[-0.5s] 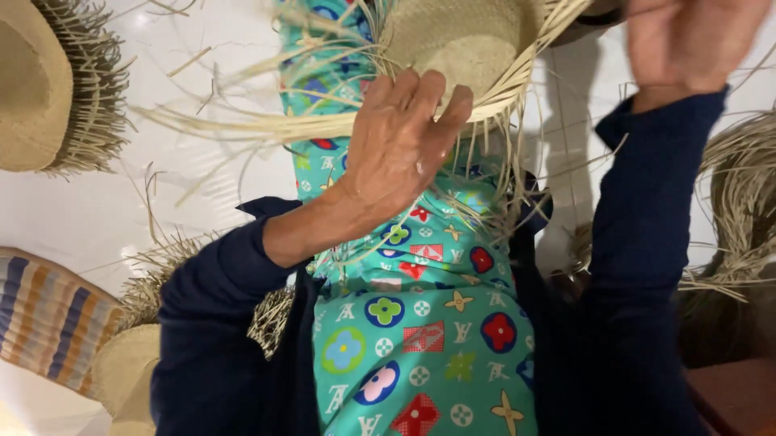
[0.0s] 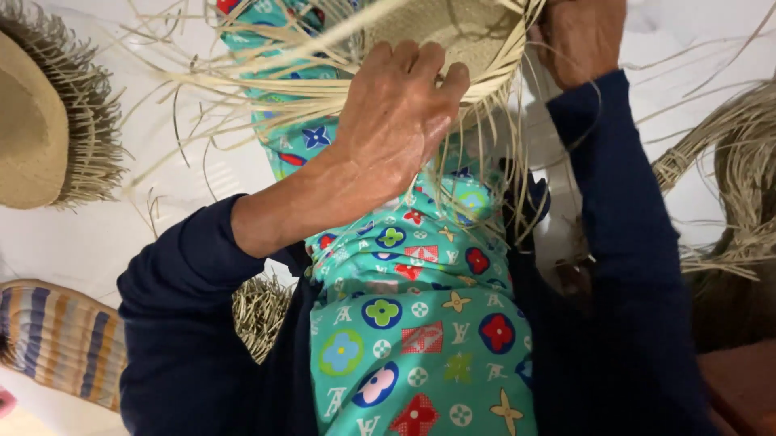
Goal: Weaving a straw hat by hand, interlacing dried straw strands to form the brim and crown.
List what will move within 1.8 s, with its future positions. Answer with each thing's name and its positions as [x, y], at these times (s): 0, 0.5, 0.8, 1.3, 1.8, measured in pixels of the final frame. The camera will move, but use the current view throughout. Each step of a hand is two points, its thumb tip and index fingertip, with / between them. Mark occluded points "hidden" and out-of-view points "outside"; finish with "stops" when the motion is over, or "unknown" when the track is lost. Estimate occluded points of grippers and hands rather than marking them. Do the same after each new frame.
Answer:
partly woven straw hat: [446, 42] [444, 41] [441, 43] [447, 55] [462, 62]
brown ring-shaped hat mold: hidden [689, 19] [649, 85] [634, 96] [634, 96]
left hand: [441, 101]/[443, 79] [420, 98]/[434, 66] [421, 91]/[436, 54] [449, 129]/[463, 93] [466, 157]/[473, 126]
right hand: [542, 8]/[551, 9] [692, 6]/[720, 10] [603, 99]/[618, 101] [533, 5]/[510, 24] unknown

